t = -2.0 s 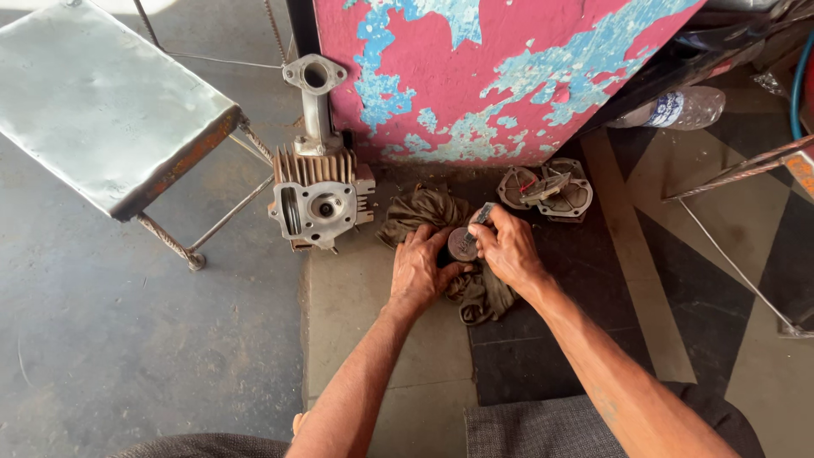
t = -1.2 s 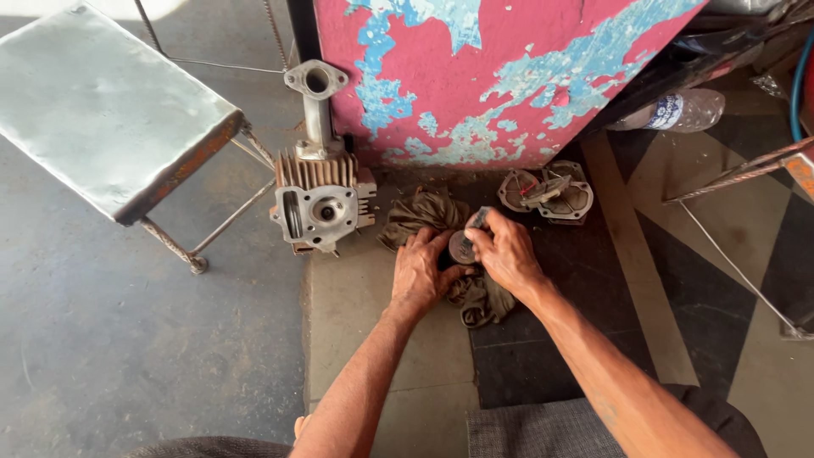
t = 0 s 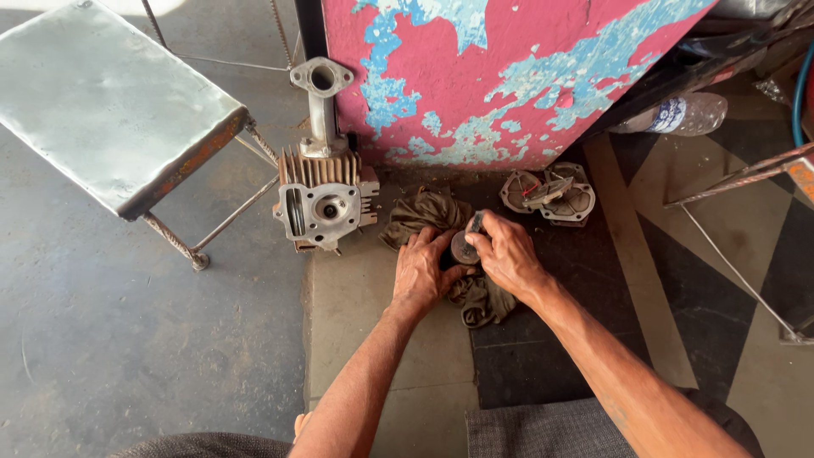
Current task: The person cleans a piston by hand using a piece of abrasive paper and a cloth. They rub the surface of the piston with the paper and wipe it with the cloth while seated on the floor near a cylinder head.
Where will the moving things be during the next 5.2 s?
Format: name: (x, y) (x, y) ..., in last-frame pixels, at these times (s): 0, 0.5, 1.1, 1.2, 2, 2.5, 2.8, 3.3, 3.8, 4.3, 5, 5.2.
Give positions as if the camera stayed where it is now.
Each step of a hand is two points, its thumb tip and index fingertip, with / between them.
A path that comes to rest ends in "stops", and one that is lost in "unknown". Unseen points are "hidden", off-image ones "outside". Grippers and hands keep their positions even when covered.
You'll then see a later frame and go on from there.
small flat grey abrasive strip: (476, 225) (477, 226) (481, 226) (492, 220) (485, 220) (491, 221) (488, 223) (493, 222) (492, 221) (490, 220) (490, 229) (491, 227)

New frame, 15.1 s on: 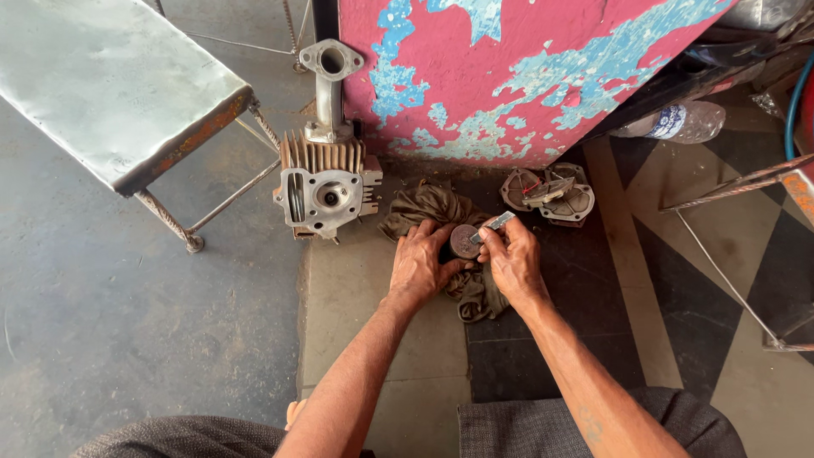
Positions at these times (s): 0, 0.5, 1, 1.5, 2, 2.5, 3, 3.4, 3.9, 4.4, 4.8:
small flat grey abrasive strip: (496, 224) (494, 223) (494, 225) (493, 225) (494, 224) (496, 224) (490, 220) (485, 216) (481, 212) stops
right hand: (482, 229)/(482, 229) (481, 232)/(483, 233) (480, 234)/(483, 235) (479, 234)/(481, 236) (480, 233)/(482, 235) (483, 232)/(484, 233) (477, 227)/(479, 225) (475, 226)/(478, 225) (469, 222)/(471, 222) stops

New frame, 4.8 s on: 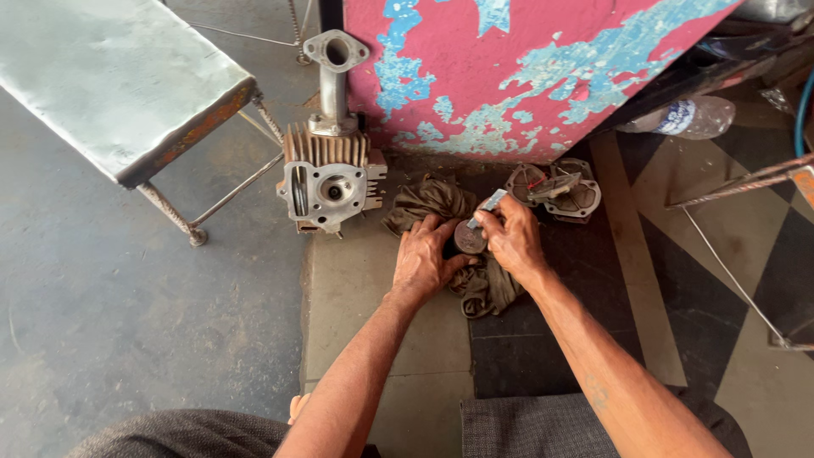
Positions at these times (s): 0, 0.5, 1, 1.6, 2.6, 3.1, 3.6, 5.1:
small flat grey abrasive strip: (490, 204) (493, 201) (489, 204) (487, 208) (476, 216) (480, 217) (483, 218) (497, 221)
right hand: (477, 213)/(483, 217) (480, 210)/(486, 212) (478, 216)/(489, 216) (475, 218)/(480, 218) (466, 230)/(469, 229) (470, 229)/(472, 228) (472, 230)/(481, 229) (482, 230)/(486, 233)

